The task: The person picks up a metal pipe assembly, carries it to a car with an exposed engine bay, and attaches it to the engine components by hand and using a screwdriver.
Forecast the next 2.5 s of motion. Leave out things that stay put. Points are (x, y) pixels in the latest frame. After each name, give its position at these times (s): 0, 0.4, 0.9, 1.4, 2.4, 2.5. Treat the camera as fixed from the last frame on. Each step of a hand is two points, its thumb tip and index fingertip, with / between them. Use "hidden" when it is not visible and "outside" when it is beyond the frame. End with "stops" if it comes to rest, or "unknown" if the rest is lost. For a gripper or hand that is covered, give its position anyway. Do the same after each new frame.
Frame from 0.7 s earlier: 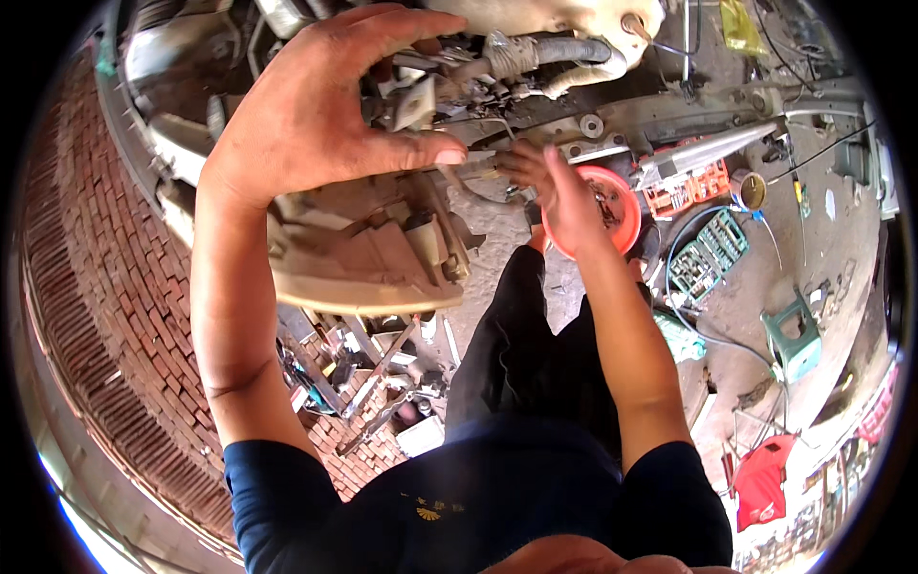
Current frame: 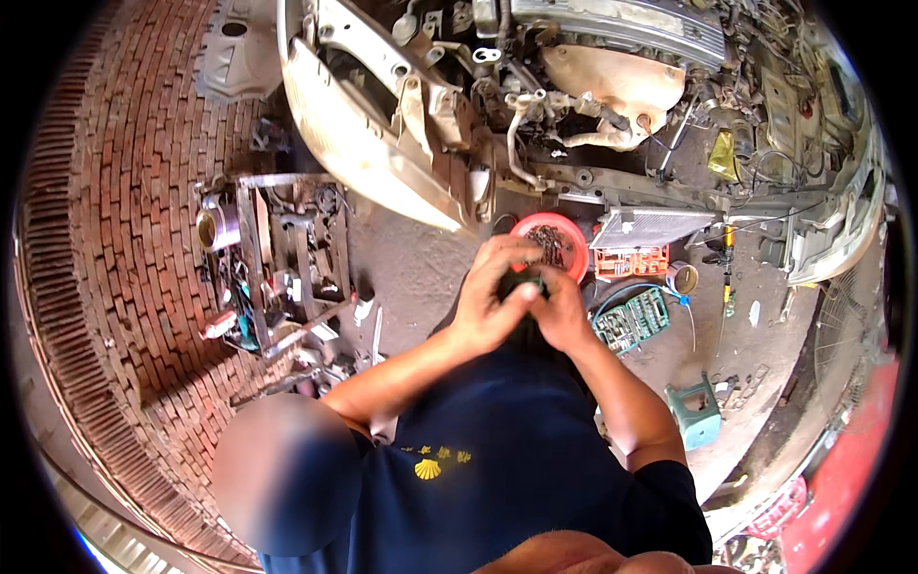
small dark green and black object: (519, 283) (374, 178) (341, 125) (318, 87) (302, 96) (305, 93)
left hand: (525, 280)/(530, 250) (369, 167)/(372, 152) (320, 97)/(299, 84) (334, 78)/(297, 78) stops
right hand: (515, 292)/(512, 275) (553, 218)/(568, 199) (526, 205)/(527, 207) (523, 185)/(518, 185) (550, 140)/(541, 144) (553, 139)/(544, 142)

